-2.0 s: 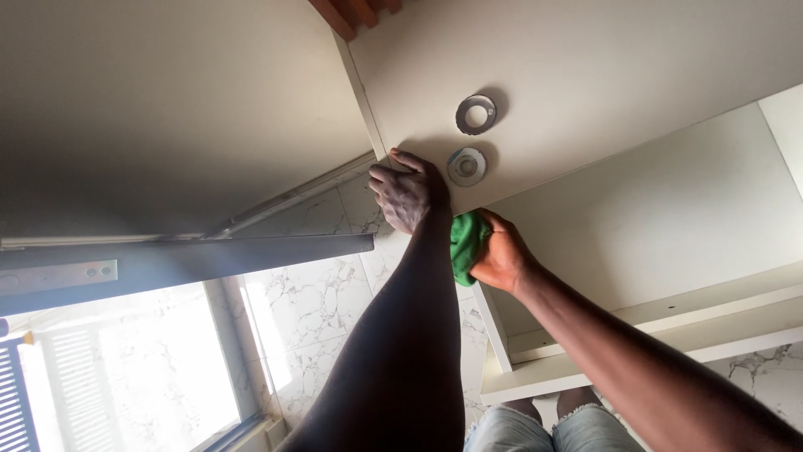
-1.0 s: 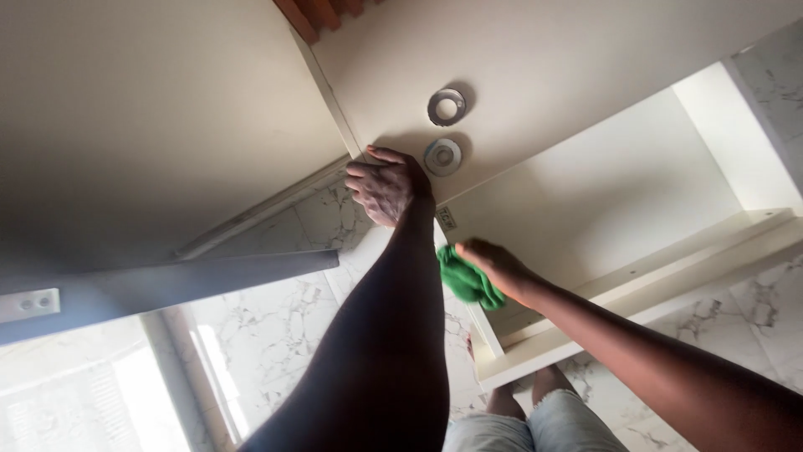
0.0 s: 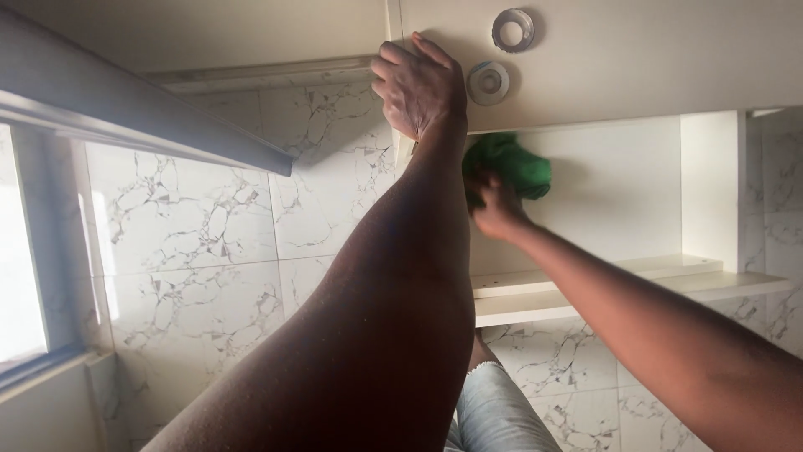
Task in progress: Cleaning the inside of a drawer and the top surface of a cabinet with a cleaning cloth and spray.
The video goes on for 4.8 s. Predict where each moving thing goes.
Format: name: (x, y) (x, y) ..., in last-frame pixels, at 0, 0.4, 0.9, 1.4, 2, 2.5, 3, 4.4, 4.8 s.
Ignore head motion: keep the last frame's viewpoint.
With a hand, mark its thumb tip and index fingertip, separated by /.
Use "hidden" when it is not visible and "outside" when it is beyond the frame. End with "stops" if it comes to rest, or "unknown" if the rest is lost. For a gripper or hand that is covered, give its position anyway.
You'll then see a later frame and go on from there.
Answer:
green cleaning cloth: (507, 168) (502, 228) (650, 186) (506, 159) (645, 226) (511, 272) (605, 255) (505, 249) (471, 259)
left hand: (418, 35)/(398, 60) (418, 31)/(395, 57) (427, 29)/(399, 56) (430, 25)/(399, 52) (427, 33)/(399, 60) (430, 31)/(403, 59) (427, 33)/(400, 59) (494, 223)/(518, 224) (449, 224)/(467, 222)
right hand: (469, 207)/(462, 179) (478, 265)/(471, 251) (628, 200)/(634, 190) (484, 192)/(474, 165) (625, 256)/(640, 260) (495, 299)/(494, 295) (603, 272)/(611, 279) (508, 273)/(487, 260) (513, 277)/(485, 262)

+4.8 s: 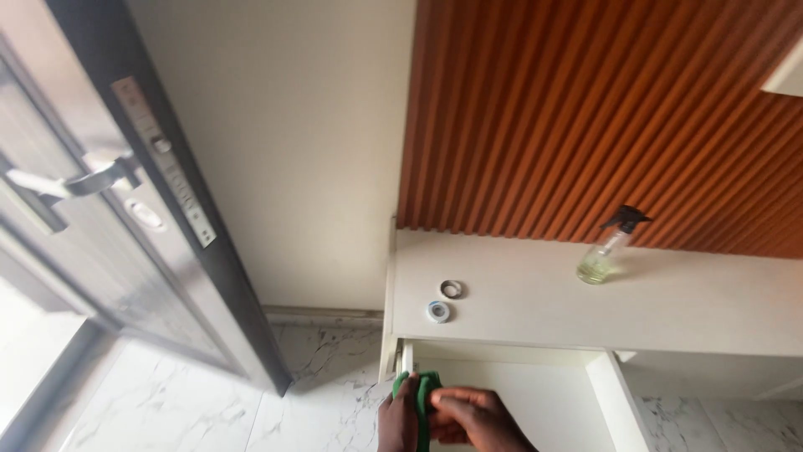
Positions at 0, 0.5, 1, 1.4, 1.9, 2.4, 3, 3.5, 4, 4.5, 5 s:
green cleaning cloth: (420, 399) (394, 379) (410, 380) (424, 393) (444, 391) (438, 373) (434, 386) (441, 409) (439, 400) (468, 367) (487, 375)
white and blue tape roll: (438, 310) (438, 309) (443, 317) (461, 408) (479, 396) (501, 381) hidden hidden hidden hidden hidden
dark brown tape roll: (450, 289) (450, 289) (450, 289) (450, 289) (450, 289) (450, 292) (457, 418) (460, 425) (462, 428) (465, 431) (468, 433)
left hand: (409, 376)/(422, 383) (366, 359)/(384, 365) (383, 361)/(398, 367) (396, 372)/(413, 380) (424, 367)/(434, 384) (416, 354)/(431, 365) (411, 367)/(426, 377) (419, 389)/(432, 399) (419, 375)/(434, 388) (455, 342)/(462, 348) (483, 361)/(482, 361)
right hand: (441, 396)/(428, 397) (437, 319)/(435, 287) (444, 335)/(433, 315) (462, 424)/(453, 400) (476, 430)/(476, 400) (452, 294)/(450, 274) (459, 415)/(460, 410) (460, 428)/(461, 415) (459, 404)/(462, 401) (496, 355)/(462, 364) (517, 362)/(489, 365)

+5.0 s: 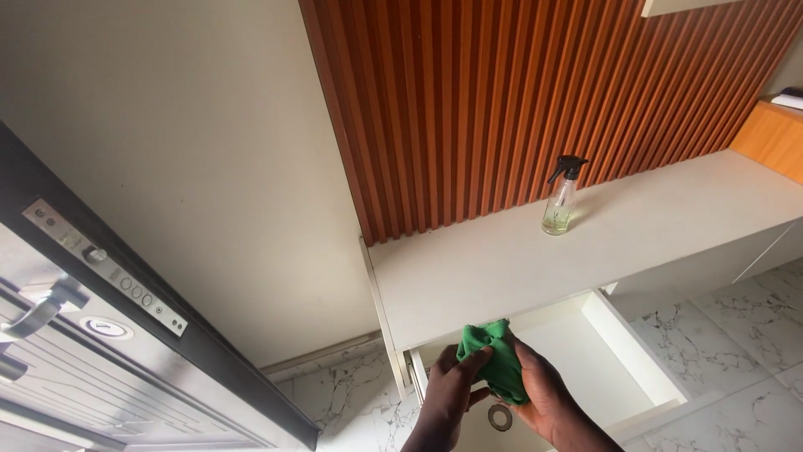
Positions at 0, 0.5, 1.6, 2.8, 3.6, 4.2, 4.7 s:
green cleaning cloth: (493, 359) (454, 400) (471, 346) (462, 363) (465, 342) (452, 315) (465, 305)
white and blue tape roll: hidden hidden (490, 313) (466, 288) stops
dark brown tape roll: (499, 417) (499, 417) (499, 417) hidden (495, 287) (485, 282) (485, 284)
clear spray bottle with black trigger: (561, 202) (561, 202) (561, 202) (561, 202) (561, 202) (561, 202) (573, 177)
left hand: (483, 348)/(484, 348) (446, 381)/(448, 379) (459, 331)/(454, 337) (451, 348)/(449, 354) (446, 316)/(457, 320) (435, 290)/(444, 298) (447, 282)/(457, 288)
right hand: (515, 336)/(493, 347) (489, 375)/(483, 372) (493, 321)/(488, 296) (517, 419)/(486, 403) (493, 296)/(491, 273) (484, 292)/(479, 273) (549, 209)/(588, 201)

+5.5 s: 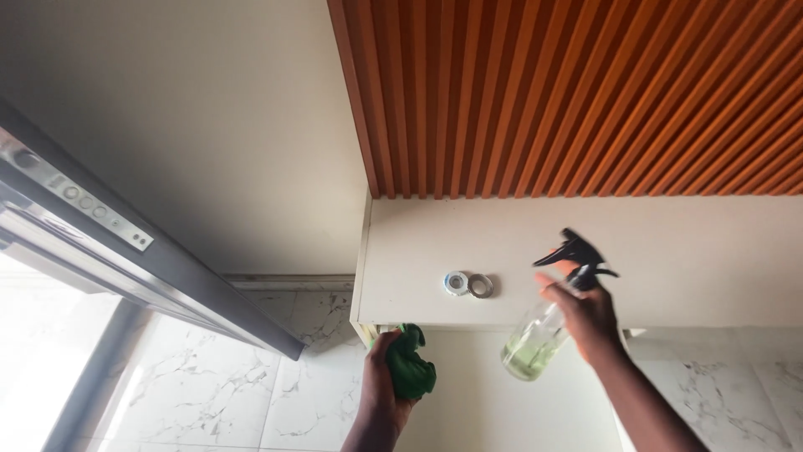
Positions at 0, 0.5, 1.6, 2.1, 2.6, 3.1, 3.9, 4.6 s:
green cleaning cloth: (409, 363) (371, 386) (307, 424) outside outside outside outside (344, 397)
clear spray bottle with black trigger: (546, 326) (491, 422) outside outside outside outside outside outside
left hand: (392, 332)/(406, 336) (357, 355)/(375, 358) (286, 396)/(301, 388) (324, 446)/(343, 443) outside outside (282, 450)/(303, 444) (333, 365)/(350, 368)
right hand: (553, 281)/(561, 256) (476, 368)/(493, 352) outside/(476, 449) outside outside outside outside outside

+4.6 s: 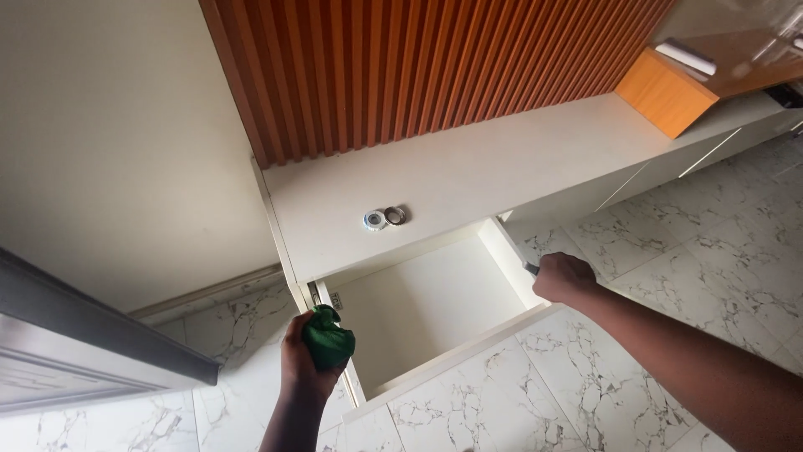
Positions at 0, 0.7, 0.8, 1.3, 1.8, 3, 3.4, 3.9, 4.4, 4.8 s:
green cleaning cloth: (327, 338) (264, 340) (265, 339) (376, 275) (398, 282) (384, 275) (384, 295) (369, 268) (341, 371) (331, 360)
clear spray bottle with black trigger: (547, 275) (431, 341) (425, 333) (483, 222) (474, 143) (458, 154) stops
left hand: (306, 314)/(322, 312) (233, 323)/(246, 317) (236, 324)/(248, 320) (352, 256)/(359, 260) (376, 264)/(380, 271) (366, 260)/(365, 268) (380, 276)/(373, 272) (271, 312)/(277, 312) (326, 281)/(328, 279) (313, 290)/(315, 291)
right hand: (544, 283)/(549, 285) (371, 329)/(382, 325) (374, 328)/(384, 322) (453, 197)/(449, 196) (459, 118)/(475, 107) (447, 196)/(474, 189) (388, 262)/(372, 276) (435, 207)/(419, 210) (353, 294)/(339, 295) (352, 303)/(349, 303)

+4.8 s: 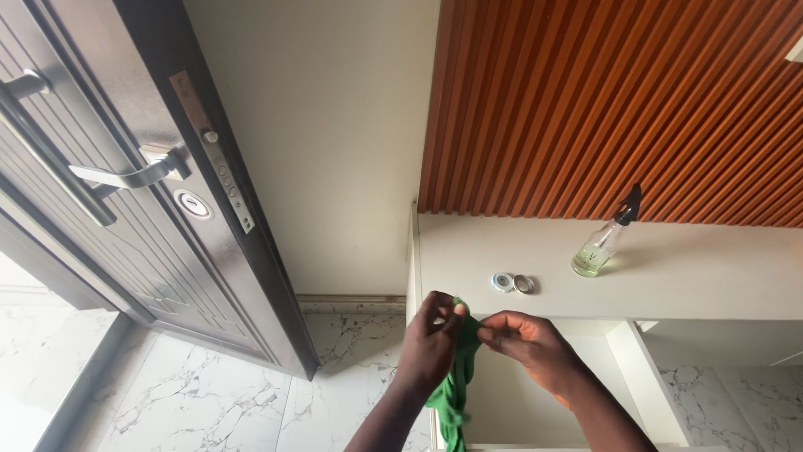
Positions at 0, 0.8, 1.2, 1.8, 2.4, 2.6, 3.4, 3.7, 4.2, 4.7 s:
green cleaning cloth: (454, 374) (569, 333) (590, 350) (598, 360) (602, 403) (604, 376) (434, 274) (434, 277) (478, 322) (542, 384)
left hand: (460, 307)/(458, 311) (494, 401)/(492, 388) (473, 303)/(470, 317) (576, 312)/(569, 309) (599, 355)/(598, 342) (580, 358)/(573, 350) (428, 223)/(446, 241) (406, 256)/(413, 267) (458, 324)/(461, 318) (472, 281)/(463, 269)
right hand: (484, 333)/(478, 335) (649, 262)/(640, 265) (712, 299)/(710, 290) (602, 375)/(577, 352) (641, 381)/(646, 368) (640, 346)/(634, 352) (472, 260)/(464, 265) (469, 246)/(474, 242) (487, 332)/(501, 328) (583, 388)/(562, 372)

